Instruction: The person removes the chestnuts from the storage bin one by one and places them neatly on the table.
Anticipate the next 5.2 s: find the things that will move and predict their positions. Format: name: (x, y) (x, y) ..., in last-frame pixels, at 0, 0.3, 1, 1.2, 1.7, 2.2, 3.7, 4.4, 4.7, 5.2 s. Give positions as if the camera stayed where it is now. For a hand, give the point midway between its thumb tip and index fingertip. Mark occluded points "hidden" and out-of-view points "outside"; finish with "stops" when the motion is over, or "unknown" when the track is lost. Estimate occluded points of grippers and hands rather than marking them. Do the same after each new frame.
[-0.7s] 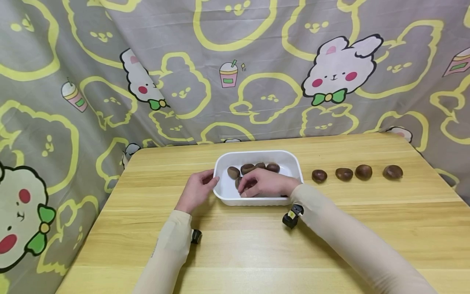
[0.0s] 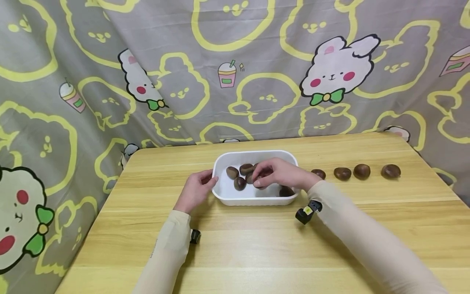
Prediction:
brown chestnut: (259, 181) (270, 175) (310, 163) (324, 162) (351, 162) (364, 166) (411, 175) (411, 174) (416, 175) (416, 175)
right hand: (254, 183) (265, 176) (308, 162) (322, 160) (348, 160) (362, 163) (413, 169) (417, 167) (421, 163) (378, 137)

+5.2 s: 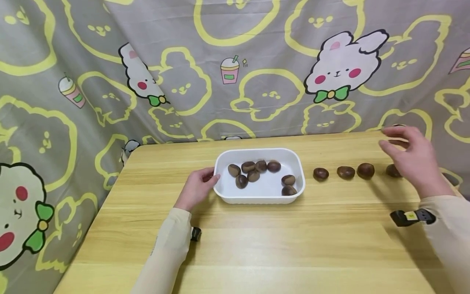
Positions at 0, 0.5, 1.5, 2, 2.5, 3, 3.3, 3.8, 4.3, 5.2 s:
brown chestnut: (241, 181) (241, 181) (242, 181) (239, 186) (237, 191) (237, 191) (237, 191) (243, 188) (257, 176) (304, 169)
right hand: (384, 136) (294, 159) (239, 181) (238, 186) (235, 193) (236, 195) (236, 194) (241, 187) (256, 175) (304, 167)

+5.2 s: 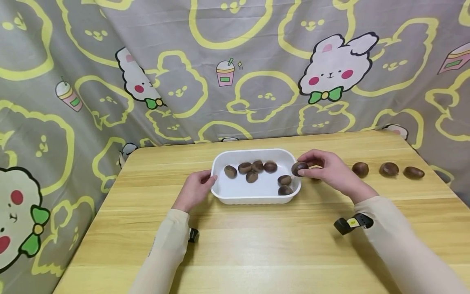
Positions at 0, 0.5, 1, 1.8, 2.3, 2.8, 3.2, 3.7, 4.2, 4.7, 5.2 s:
brown chestnut: (300, 169) (316, 175) (321, 188) (322, 193) stops
right hand: (299, 166) (316, 173) (321, 186) (322, 191) (322, 175) (281, 176) (278, 180) (282, 181) (279, 183) (277, 179) (280, 172)

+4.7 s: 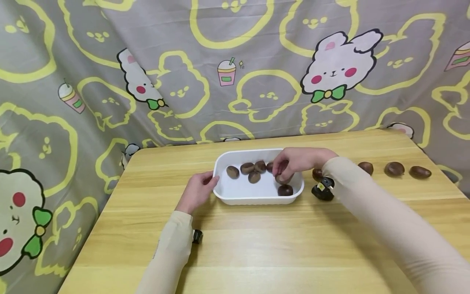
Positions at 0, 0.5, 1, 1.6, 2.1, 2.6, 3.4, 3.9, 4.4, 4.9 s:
brown chestnut: (283, 177) (286, 173) (303, 170) (330, 175) (351, 189) (354, 196) (353, 196) (352, 200) (352, 200) hidden
right hand: (279, 180) (283, 173) (299, 168) (328, 173) (348, 185) (351, 192) (350, 192) (350, 180) (319, 164) (282, 184)

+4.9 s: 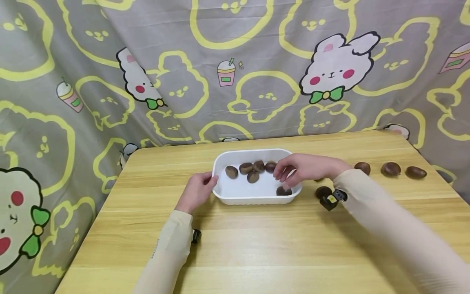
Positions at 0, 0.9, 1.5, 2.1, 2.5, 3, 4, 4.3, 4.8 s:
brown chestnut: (283, 191) (282, 191) (278, 191) (276, 187) (274, 184) (284, 182) (327, 175) (347, 178) (361, 184)
right hand: (281, 184) (281, 193) (276, 192) (273, 186) (272, 184) (281, 181) (327, 173) (345, 176) (361, 181)

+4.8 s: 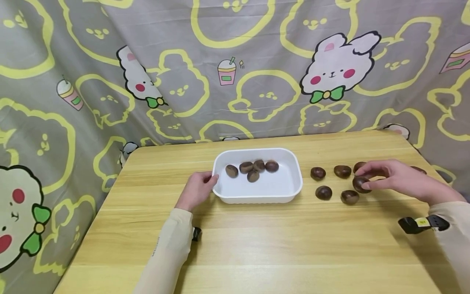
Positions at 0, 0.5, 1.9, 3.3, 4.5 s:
brown chestnut: (361, 184) (373, 192) stops
right hand: (361, 181) (373, 186) (372, 187) (274, 161) (270, 169)

